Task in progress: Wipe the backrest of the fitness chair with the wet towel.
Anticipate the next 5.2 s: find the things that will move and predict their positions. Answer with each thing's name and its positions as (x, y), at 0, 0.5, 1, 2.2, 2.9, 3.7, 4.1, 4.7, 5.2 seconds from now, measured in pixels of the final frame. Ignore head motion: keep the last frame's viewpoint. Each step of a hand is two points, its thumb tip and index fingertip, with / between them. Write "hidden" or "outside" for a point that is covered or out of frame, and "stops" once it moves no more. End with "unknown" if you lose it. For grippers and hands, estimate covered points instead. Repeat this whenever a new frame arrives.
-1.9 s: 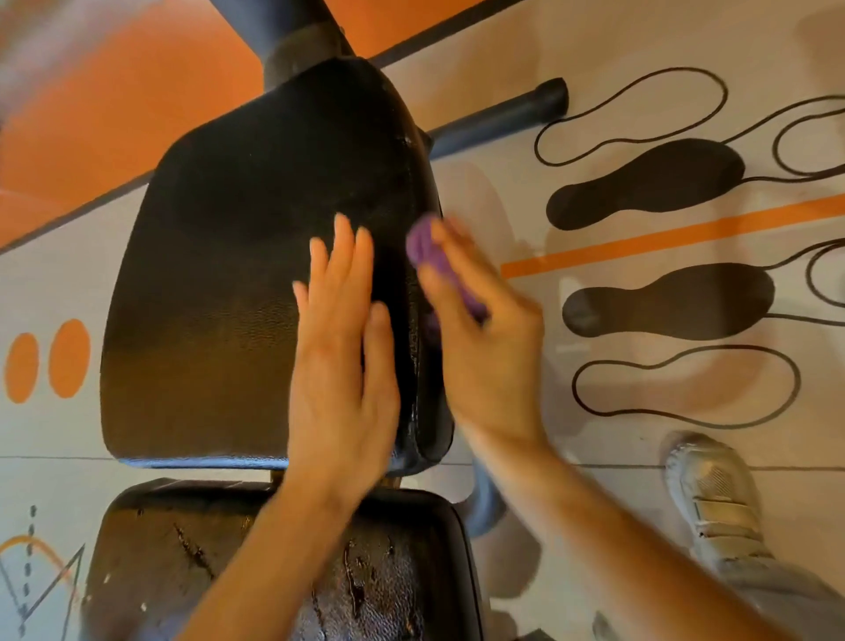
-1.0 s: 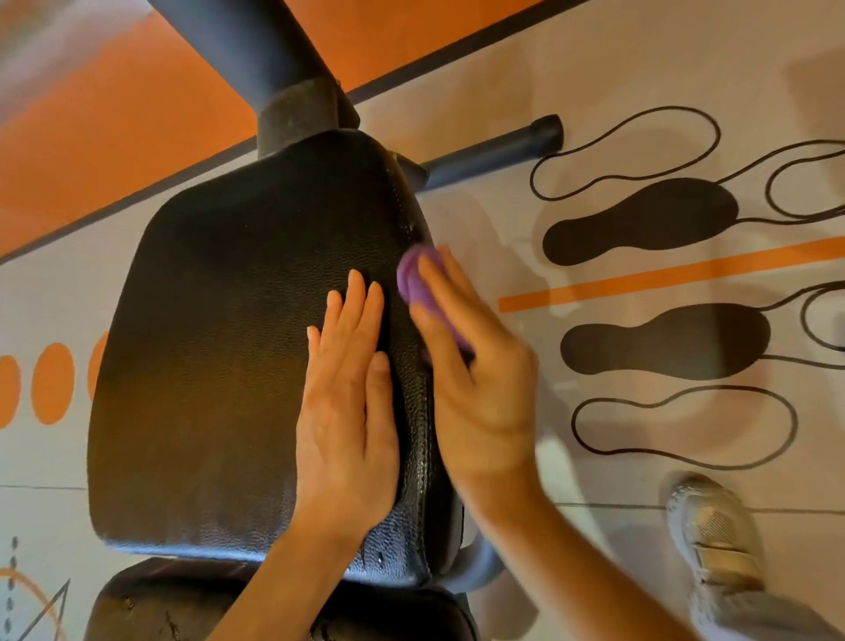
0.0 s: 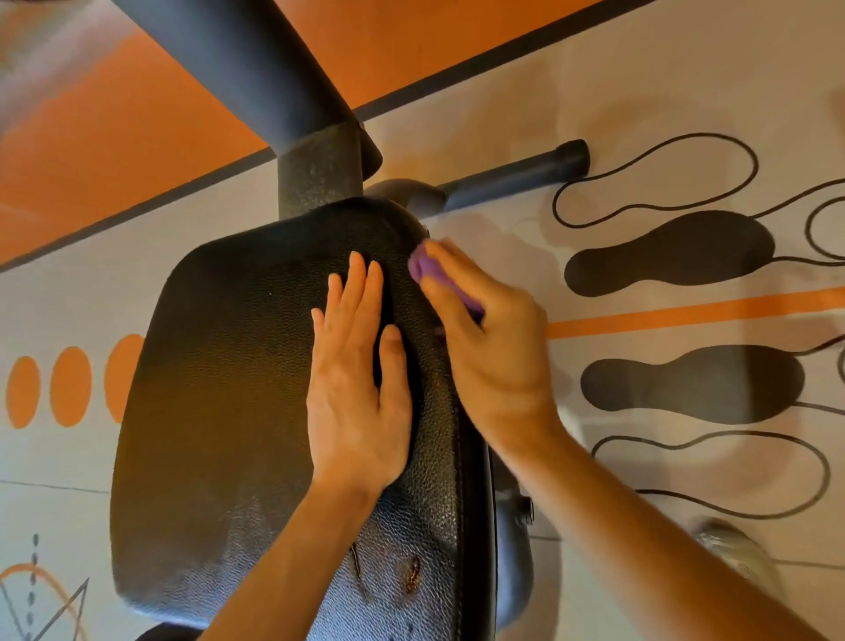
purple towel: (436, 275) (423, 264) (428, 256) (283, 219) (256, 213) (200, 231) (196, 232) (158, 247) (135, 302)
left hand: (386, 324)/(370, 262) (387, 323)/(370, 261) (392, 321)/(373, 256) (281, 285)/(260, 243) (274, 272)/(247, 229) (212, 312)/(186, 284) (211, 314)/(190, 289) (144, 375)/(107, 359) (131, 428)/(132, 412)
right hand: (427, 277)/(427, 238) (420, 287)/(424, 243) (420, 270)/(417, 221) (282, 223)/(293, 207) (250, 212)/(272, 217) (179, 227)/(198, 240) (184, 231)/(197, 244) (146, 249)/(151, 253) (123, 310)/(146, 312)

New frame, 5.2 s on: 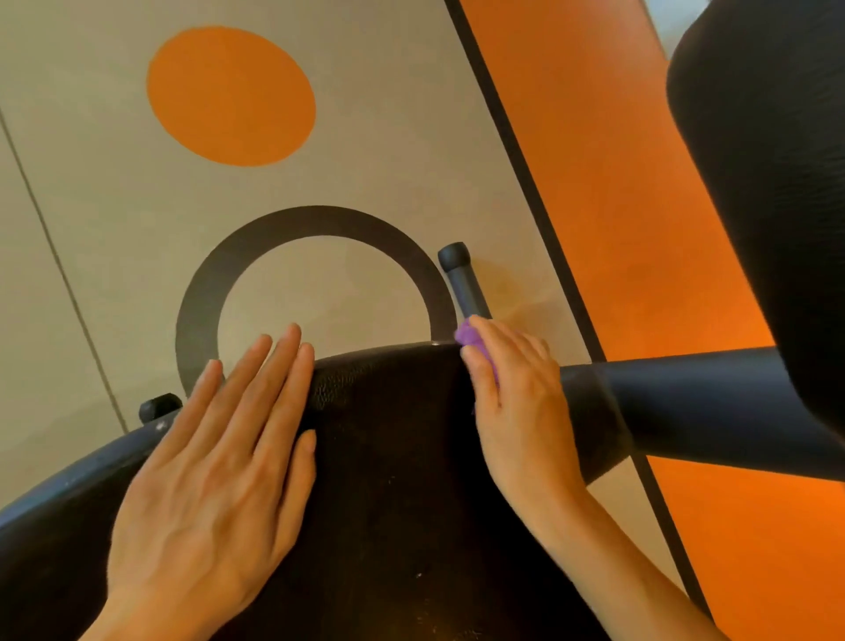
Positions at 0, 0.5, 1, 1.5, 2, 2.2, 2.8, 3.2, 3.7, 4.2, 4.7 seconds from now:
purple towel: (471, 338) (441, 333) (350, 333) (423, 325) (327, 350) (402, 322) (247, 367) (309, 362) (254, 372) (156, 424) (205, 392)
left hand: (315, 430)/(304, 348) (316, 436)/(306, 355) (314, 428)/(303, 349) (313, 424)/(297, 343) (129, 444)/(117, 364) (120, 435)/(113, 374) (122, 435)/(130, 378) (117, 436)/(129, 384) (118, 436)/(133, 381) (40, 521)/(14, 464) (16, 515)/(29, 467)
right hand: (465, 340)/(447, 325) (443, 327)/(421, 311) (357, 327)/(336, 332) (424, 325)/(403, 309) (324, 341)/(309, 342) (390, 314)/(371, 326) (238, 368)/(233, 353) (308, 368)/(294, 329) (239, 391)/(244, 344) (150, 441)/(142, 387) (178, 396)/(181, 364)

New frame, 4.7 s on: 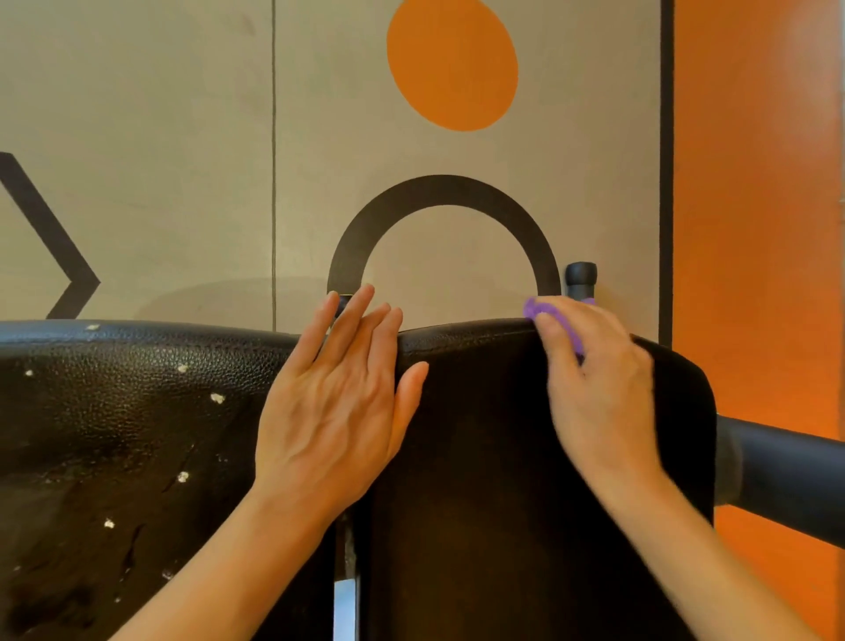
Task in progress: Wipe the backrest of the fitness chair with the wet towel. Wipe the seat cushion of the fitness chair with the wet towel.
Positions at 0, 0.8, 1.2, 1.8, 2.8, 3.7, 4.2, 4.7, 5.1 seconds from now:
purple towel: (552, 316) (374, 347) (375, 355) (323, 366) (302, 363) (312, 556) (321, 496) outside outside
left hand: (414, 348)/(373, 316) (278, 367)/(261, 296) (277, 367)/(256, 297) (151, 434)/(145, 321) (94, 482)/(68, 373) (92, 485)/(69, 384) (96, 477)/(71, 376) outside/(87, 592) outside/(92, 587)
right hand: (541, 312)/(526, 289) (369, 342)/(364, 332) (371, 370)/(362, 331) (313, 398)/(346, 328) (286, 375)/(335, 318) (290, 574)/(344, 501) (303, 522)/(348, 462) outside/(345, 627) outside

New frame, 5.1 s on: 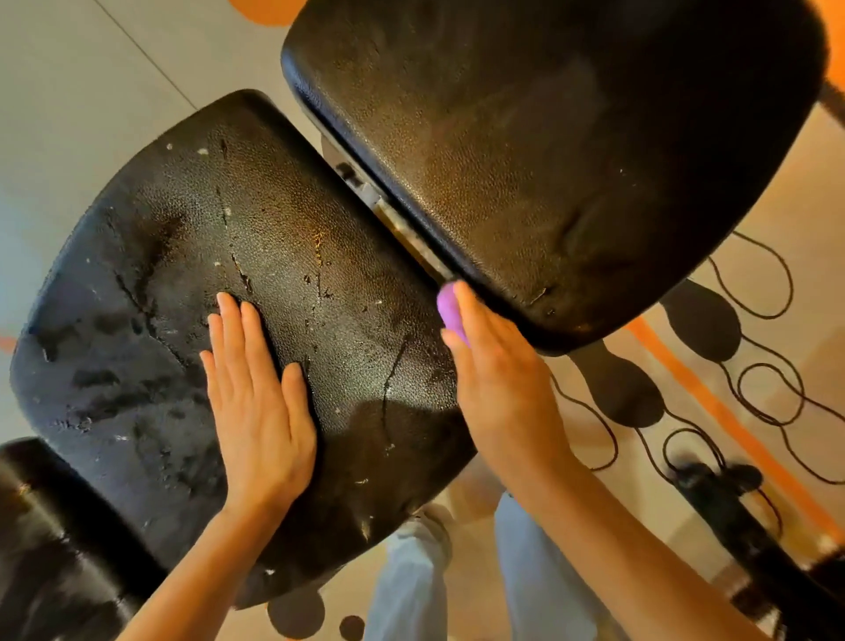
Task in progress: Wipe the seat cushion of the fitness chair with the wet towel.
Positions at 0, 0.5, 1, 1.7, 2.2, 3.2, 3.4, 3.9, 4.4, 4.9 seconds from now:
purple towel: (450, 309) (492, 347) (487, 322) (426, 403) (425, 325) (411, 334) (372, 379) (365, 312) (316, 343) (296, 212)
left hand: (286, 360)/(243, 302) (293, 358)/(246, 302) (295, 352)/(251, 293) (219, 393)/(175, 340) (218, 395)/(172, 342) (221, 396)/(175, 345) (221, 401)/(174, 348) (227, 395)/(185, 344) (227, 395)/(181, 344) (226, 390)/(177, 338)
right hand: (452, 331)/(460, 284) (495, 360)/(495, 322) (475, 337)/(483, 279) (424, 442)/(421, 382) (422, 353)/(445, 298) (393, 363)/(427, 313) (361, 410)/(385, 352) (350, 342)/(379, 288) (306, 381)/(326, 312) (274, 245)/(307, 181)

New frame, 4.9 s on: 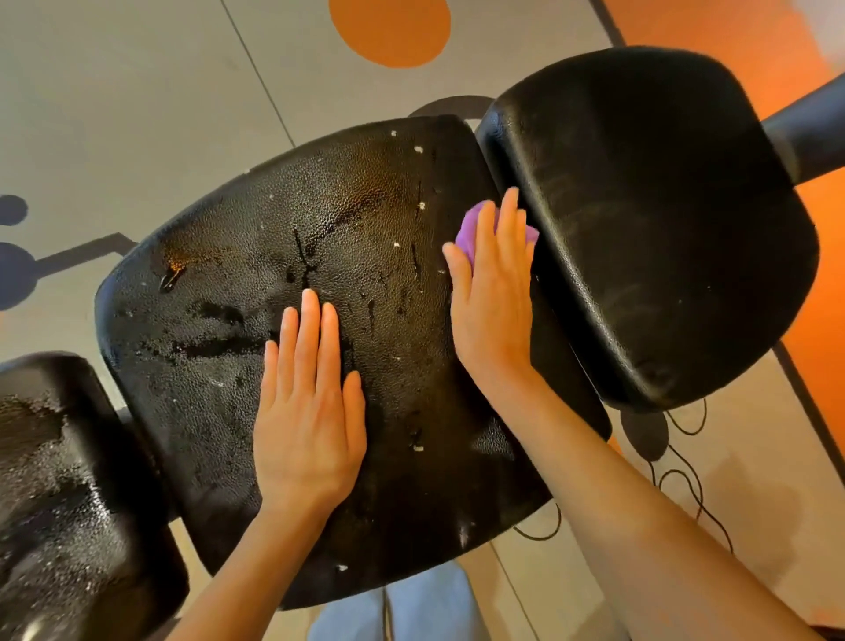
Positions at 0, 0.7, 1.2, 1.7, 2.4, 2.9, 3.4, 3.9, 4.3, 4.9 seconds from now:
purple towel: (478, 231) (413, 244) (437, 314) (441, 245) (414, 213) (319, 181) (332, 166) (437, 140) (411, 141) (395, 284)
left hand: (351, 369)/(319, 304) (351, 373)/(323, 309) (319, 367)/(285, 298) (235, 339)/(184, 282) (230, 346)/(179, 287) stops
right hand: (451, 252)/(491, 210) (405, 269)/(414, 217) (438, 350)/(430, 294) (426, 268)/(442, 207) (410, 231)/(421, 174) (314, 211)/(310, 147) (337, 189)/(317, 129) (431, 151)/(448, 102) (398, 156)/(410, 101) (398, 328)/(373, 270)

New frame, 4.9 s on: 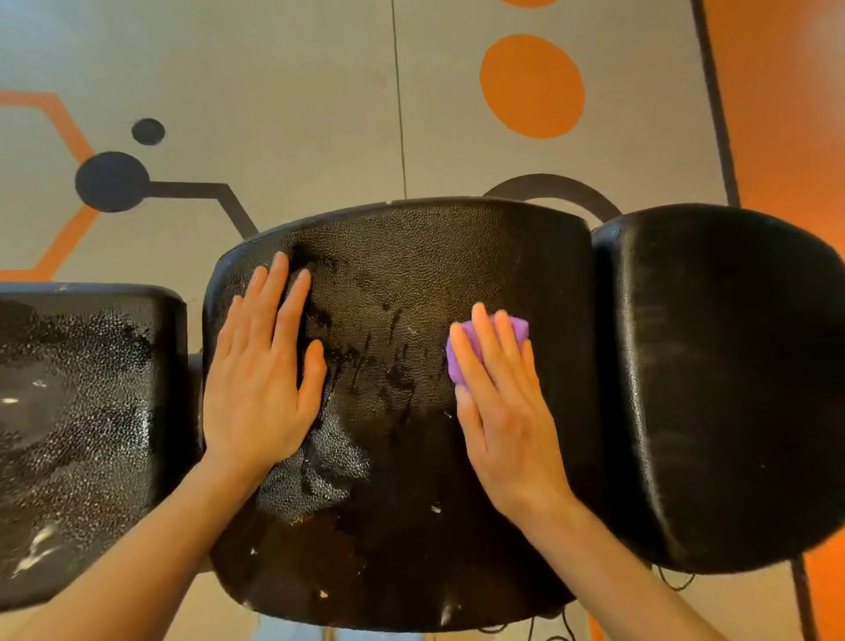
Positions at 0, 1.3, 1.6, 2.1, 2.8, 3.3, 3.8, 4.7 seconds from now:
purple towel: (478, 344) (444, 386) (439, 298) (415, 388) (377, 357) (370, 421) (445, 343) (367, 510)
left hand: (316, 340)/(299, 270) (313, 340)/(296, 271) (317, 337)/(298, 269) (314, 337)/(294, 269) (314, 338)/(295, 270) (311, 332)/(291, 263) (298, 437)/(287, 368) (296, 441)/(283, 376)
right hand: (463, 383)/(464, 323) (426, 420)/(421, 369) (413, 335)/(419, 283) (395, 425)/(391, 372) (355, 398)/(354, 343) (351, 459)/(345, 402) (415, 358)/(437, 308) (332, 539)/(359, 476)

